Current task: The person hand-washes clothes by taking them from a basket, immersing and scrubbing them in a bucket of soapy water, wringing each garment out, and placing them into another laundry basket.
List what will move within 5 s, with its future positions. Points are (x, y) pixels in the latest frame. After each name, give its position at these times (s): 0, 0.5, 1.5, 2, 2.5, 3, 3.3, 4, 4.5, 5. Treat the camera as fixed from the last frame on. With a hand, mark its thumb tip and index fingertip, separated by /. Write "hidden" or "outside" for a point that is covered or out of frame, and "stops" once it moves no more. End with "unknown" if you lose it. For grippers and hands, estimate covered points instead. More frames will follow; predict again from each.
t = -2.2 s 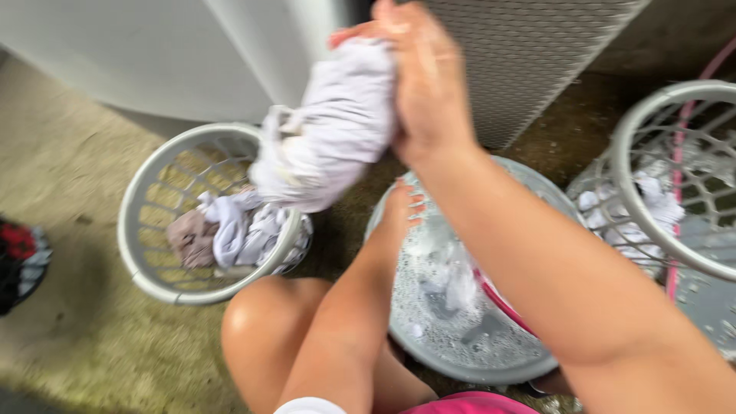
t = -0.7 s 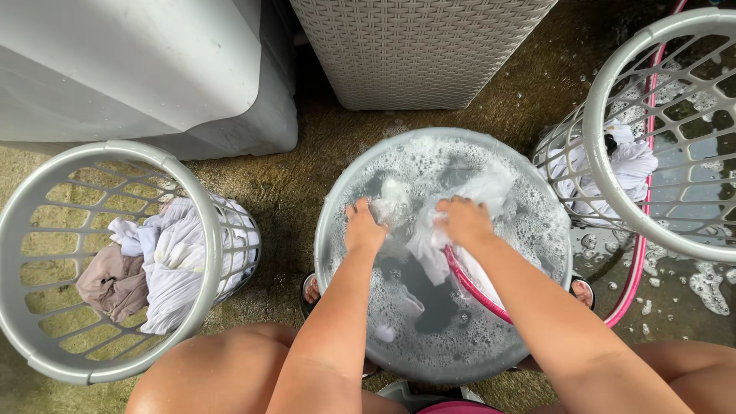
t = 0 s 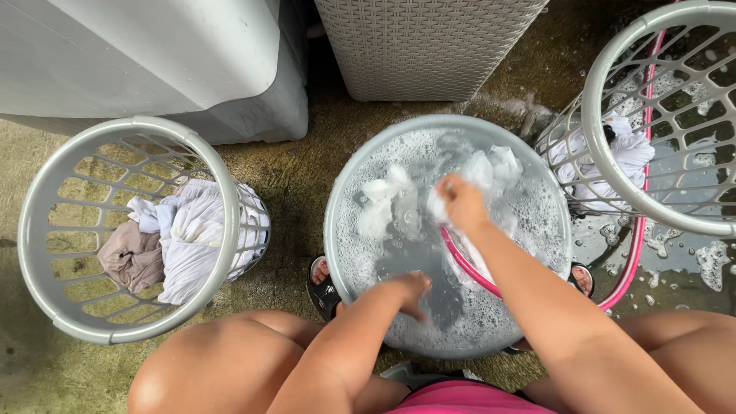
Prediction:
small bundle of white cloth: (385, 201) (385, 201) (398, 232) (510, 166) (437, 172) (454, 190) (432, 172) (440, 184) (425, 223) (289, 232)
white garment with green and orange print: (481, 190) (618, 307) stops
left hand: (415, 310)/(420, 296) (422, 290)/(413, 261) (392, 253)/(392, 207) (463, 204)/(452, 164) (424, 155)/(411, 137) (469, 172)/(449, 134) (426, 140)/(416, 140) (416, 144)/(424, 157) (485, 192)/(460, 213) (483, 220)/(463, 230)
right hand: (445, 191)/(440, 187) (416, 239)/(406, 230) (402, 226)/(402, 216) (566, 159)/(579, 145) (482, 160)/(452, 166) (490, 172)/(459, 175) (477, 143)/(447, 145) (492, 144)/(467, 156) (411, 322)/(419, 314) (411, 288)/(393, 280)

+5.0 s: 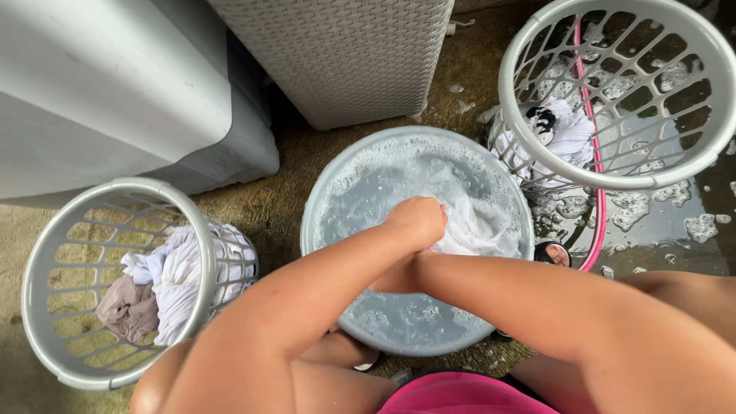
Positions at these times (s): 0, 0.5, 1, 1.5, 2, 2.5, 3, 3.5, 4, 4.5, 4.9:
small bundle of white cloth: (276, 256) (152, 294) stops
white garment with green and orange print: (474, 228) (452, 231) (425, 197) (413, 187) (419, 188) (408, 179) (414, 170) (396, 151) (406, 174) (406, 191) (411, 159)
left hand: (444, 209)/(430, 223) (186, 173)/(130, 146) (388, 180)/(383, 164) (399, 182)/(399, 180) (389, 159)/(392, 168) (402, 212)/(401, 212) (426, 214)/(424, 210) (414, 210)/(409, 204) (388, 212)/(383, 201) (361, 216)/(360, 195) (288, 137)/(280, 116)
right hand: (387, 283)/(370, 279) (460, 203)/(466, 187) (430, 145)/(424, 113) (423, 186)/(437, 170) (425, 142)/(430, 146) (452, 228)/(451, 232) (443, 213)/(447, 209) (425, 162)/(422, 163) (459, 216)/(452, 189) (480, 197)/(469, 174) (543, 119)/(508, 79)

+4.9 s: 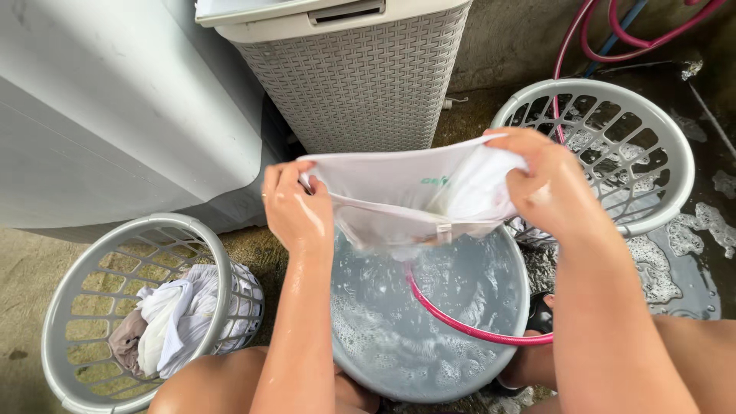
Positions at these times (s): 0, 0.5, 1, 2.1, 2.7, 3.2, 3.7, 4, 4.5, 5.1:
white garment with green and orange print: (414, 195) (408, 243) (406, 270) (491, 210) (400, 219) (432, 211) (420, 235) (392, 226) (416, 266) (354, 238)
left hand: (314, 181)/(310, 164) (395, 264)/(376, 235) (399, 316)/(380, 296) (434, 251)/(427, 220) (361, 224)/(358, 182) (372, 192)/(398, 176) (401, 218)/(404, 202) (351, 187)/(364, 199) (442, 226)/(435, 230) (351, 235)/(359, 247)
right hand: (518, 174)/(490, 144) (453, 263)/(453, 237) (437, 284)/(447, 264) (558, 144)/(563, 140) (421, 240)/(432, 219) (447, 222)/(467, 195) (470, 212)/(425, 214) (401, 207)/(406, 220) (393, 331)/(397, 327) (333, 217)/(342, 223)

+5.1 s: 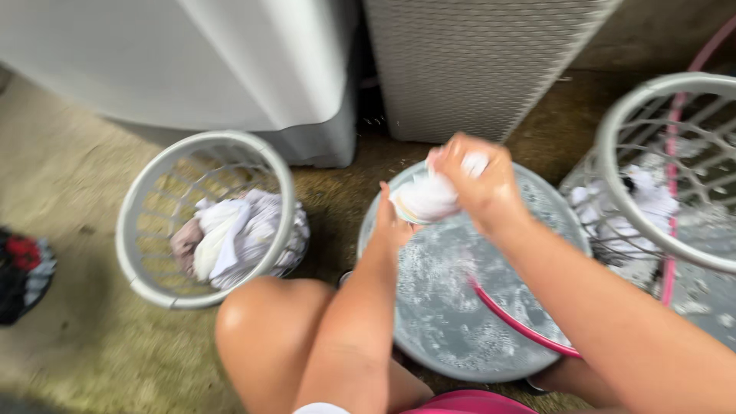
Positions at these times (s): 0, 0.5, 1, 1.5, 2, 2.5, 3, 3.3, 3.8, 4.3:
white garment with green and orange print: (435, 193) (240, 228) stops
bunch of white and black clothes: (638, 198) (638, 198) (638, 198) (638, 198) (651, 199) outside (475, 202) (486, 221) (455, 247) (446, 237)
white garment with multicolored print: hidden hidden hidden (654, 195) (654, 195) (654, 195) (654, 195) (654, 195) (624, 203) (684, 154)
left hand: (412, 191)/(416, 206) (438, 197)/(439, 204) (470, 228)/(465, 226) (490, 202)/(487, 204) (508, 206)/(506, 205) (543, 191)/(540, 179) (484, 215)/(477, 203) (476, 249)/(493, 208) (467, 276)/(455, 272) (468, 269)/(474, 243)
right hand: (429, 165)/(436, 174) (373, 175)/(389, 145) (689, 171)/(688, 166) (636, 209)/(581, 199) (647, 223)/(626, 185) (723, 172)/outside (585, 169)/(580, 158) (634, 211)/(626, 173) (627, 242)/(603, 203) (684, 200)/(714, 157)

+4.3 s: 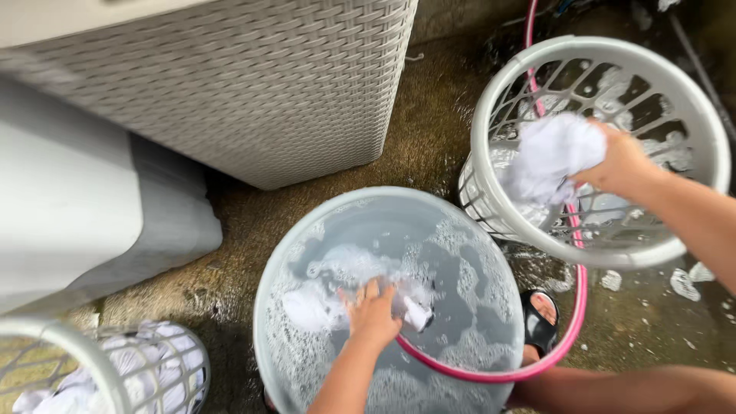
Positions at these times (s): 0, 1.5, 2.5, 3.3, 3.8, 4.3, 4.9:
bunch of white and black clothes: (362, 293) (302, 401) stops
white garment with multicolored print: (554, 159) (336, 365) outside (383, 300) (400, 302) (377, 290) (375, 305)
left hand: (396, 324)/(394, 289) (287, 248)/(302, 251) (292, 292)/(285, 284) (374, 301)/(350, 291) (382, 271)/(361, 259) (335, 283)/(329, 247) (312, 281)/(307, 252)
right hand: (571, 179)/(582, 125) (356, 288)/(356, 288) (488, 221)/(491, 256) (407, 294)/(414, 285) (473, 276)/(440, 249) (410, 247)/(425, 227) (436, 237)/(428, 241)

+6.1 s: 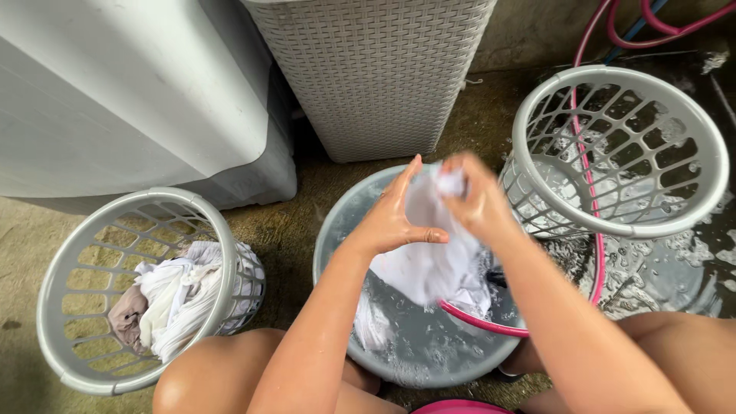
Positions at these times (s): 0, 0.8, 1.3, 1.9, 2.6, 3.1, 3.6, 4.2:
white garment with multicolored print: (428, 247) (415, 232) (408, 235) (551, 171) (419, 241) (410, 230) (398, 228) (438, 178)
left hand: (444, 244)/(418, 165) (396, 255)/(394, 221) (403, 273)/(401, 253) (381, 212)/(389, 202) (391, 247)/(377, 245) (360, 179)/(361, 194) (393, 239)/(389, 212) (428, 224)/(426, 204)
right hand: (447, 187)/(449, 175) (431, 239)/(418, 227) (431, 257)/(428, 253) (602, 95)/(590, 93) (454, 268)/(452, 255) (459, 257)/(455, 252) (438, 252)/(437, 237) (461, 165)/(458, 155)

